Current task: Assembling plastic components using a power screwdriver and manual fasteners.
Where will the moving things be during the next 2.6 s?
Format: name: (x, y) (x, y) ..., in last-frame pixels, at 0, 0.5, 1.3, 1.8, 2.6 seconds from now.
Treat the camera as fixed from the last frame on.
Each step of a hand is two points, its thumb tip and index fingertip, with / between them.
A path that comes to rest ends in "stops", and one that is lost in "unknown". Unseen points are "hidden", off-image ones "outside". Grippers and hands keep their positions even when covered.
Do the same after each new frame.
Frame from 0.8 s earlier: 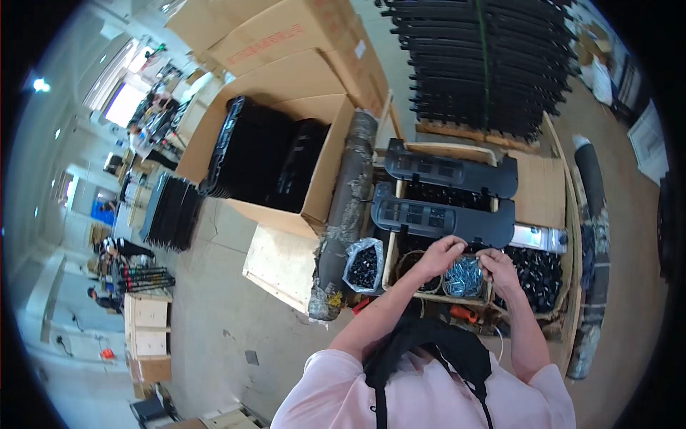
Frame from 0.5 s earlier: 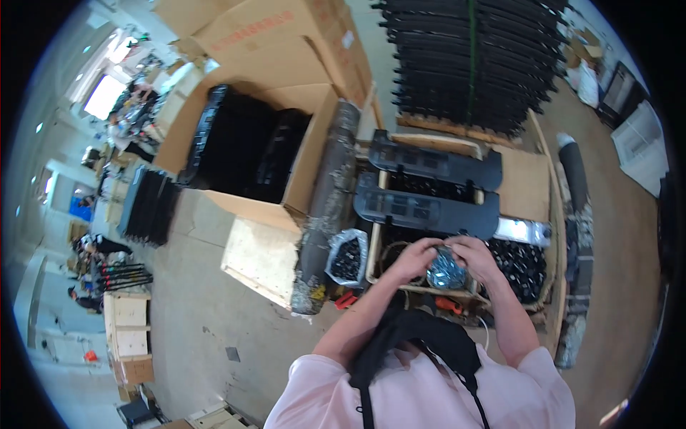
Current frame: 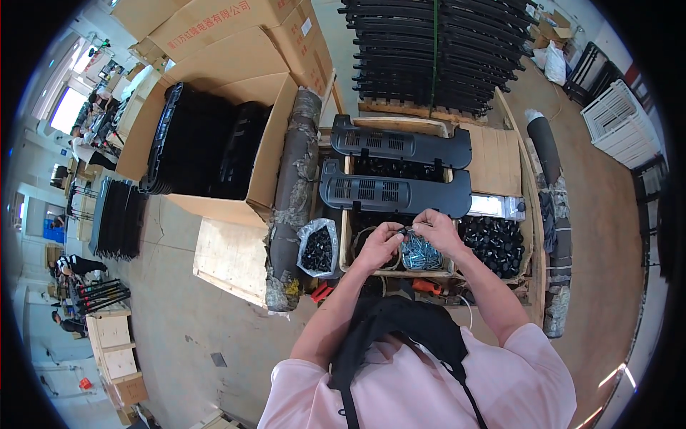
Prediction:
small black plastic clip: (404, 230) (400, 224) (358, 205) stops
left hand: (402, 235)/(403, 229) (398, 231)/(396, 220) (357, 212)/(359, 199) (340, 212)/(341, 201) (358, 220)/(360, 210)
right hand: (416, 227)/(417, 226) (408, 226)/(411, 225) (367, 207)/(370, 203) (373, 201)/(376, 198) (383, 199)/(378, 200)

